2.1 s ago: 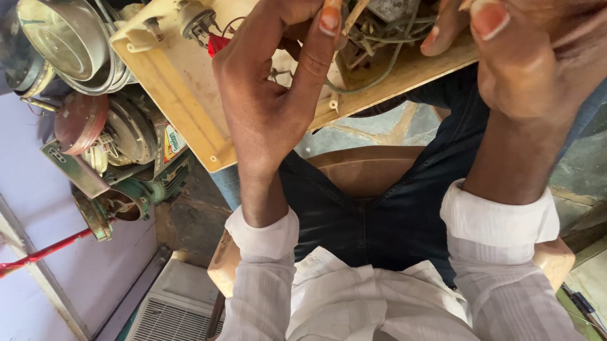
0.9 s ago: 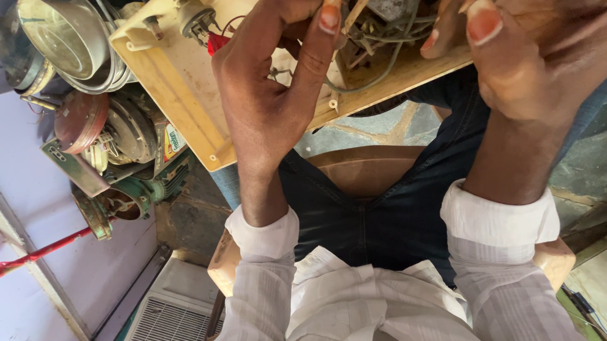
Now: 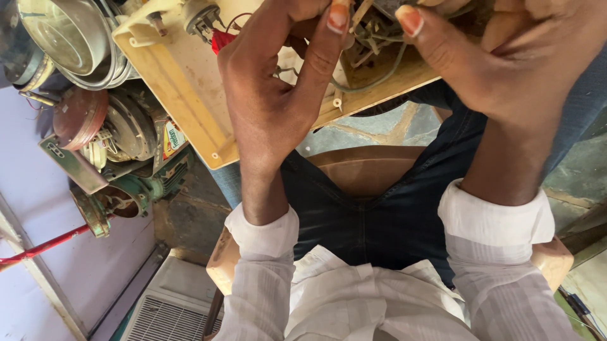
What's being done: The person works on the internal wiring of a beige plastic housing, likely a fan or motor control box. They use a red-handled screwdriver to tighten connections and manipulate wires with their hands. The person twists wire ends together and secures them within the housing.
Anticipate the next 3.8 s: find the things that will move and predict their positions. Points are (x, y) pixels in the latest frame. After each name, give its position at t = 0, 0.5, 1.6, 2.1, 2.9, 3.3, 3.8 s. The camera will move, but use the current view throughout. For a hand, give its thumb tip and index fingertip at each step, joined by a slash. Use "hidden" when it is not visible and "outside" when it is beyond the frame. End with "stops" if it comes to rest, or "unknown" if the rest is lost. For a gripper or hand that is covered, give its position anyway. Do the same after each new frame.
bundle of electrical wires: (372, 38) (372, 39) (364, 42) (363, 45) (362, 43) stops
left hand: (343, 21)/(332, 6) (353, 27)/(339, 14) (352, 33)/(333, 28) (355, 40)/(337, 30) (354, 37)/(334, 30) (344, 30)/(324, 31) (306, 19)/(306, 23)
right hand: (427, 54)/(439, 31) (391, 48)/(389, 32) (384, 47)/(389, 39) (380, 49)/(380, 42) (383, 45)/(386, 39) (373, 50)/(380, 35) (451, 8)/(458, 22)

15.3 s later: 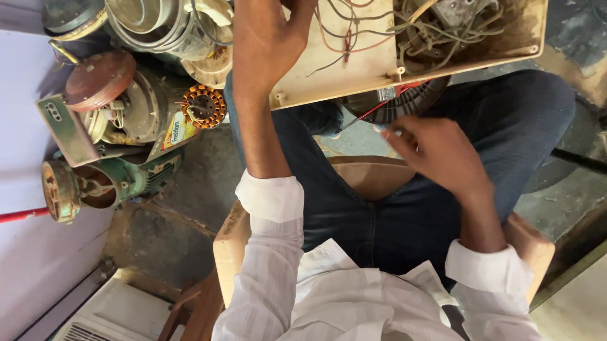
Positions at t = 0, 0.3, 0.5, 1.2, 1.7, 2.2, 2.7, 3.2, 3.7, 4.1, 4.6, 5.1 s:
beige plastic housing: (389, 38) (378, 26) (370, 18) (400, 14) stops
bundle of electrical wires: (365, 28) (352, 16) (343, 8) (356, 5) (359, 4) (381, 7) (386, 16) (373, 17) (367, 21) (372, 23) stops
right hand: (386, 137)/(394, 131) (376, 100)/(375, 84) (361, 45)/(345, 26) (373, 45)/(359, 29) (360, 28)/(369, 21) (406, 1)/(406, 1) (422, 14)/(431, 7) (417, 31)/(422, 20) (427, 26)/(431, 23) (426, 24)/(426, 19) unknown

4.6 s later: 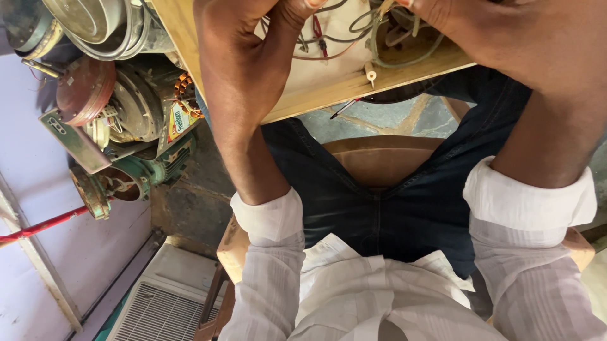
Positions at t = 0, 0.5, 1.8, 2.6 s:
bundle of electrical wires: (332, 33) (334, 33) (282, 31) (302, 51)
round rotary switch with red tape: hidden hidden (278, 4) (267, 12)
left hand: outside (325, 1)/outside outside (145, 6)/outside

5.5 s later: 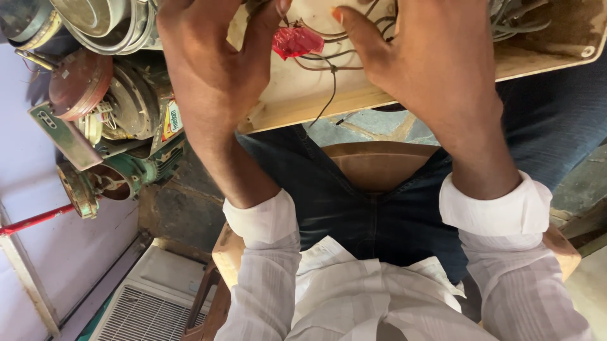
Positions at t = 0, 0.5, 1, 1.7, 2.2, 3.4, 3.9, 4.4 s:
bundle of electrical wires: (334, 49) (334, 49) (341, 48) (346, 47) (347, 48) (330, 43) (342, 50) (321, 55)
round rotary switch with red tape: (280, 24) (276, 19) (282, 12) (290, 15) (293, 23) (291, 26) (291, 23) hidden
left hand: (275, 3)/outside (285, 13)/(273, 4) (307, 14)/outside (331, 8)/outside (344, 14)/outside outside outside unknown
right hand: (356, 25)/outside (371, 0)/outside (388, 1)/outside (383, 1)/outside (386, 8)/outside (297, 145)/(297, 115) (310, 63)/(325, 59) (335, 26)/(339, 35)

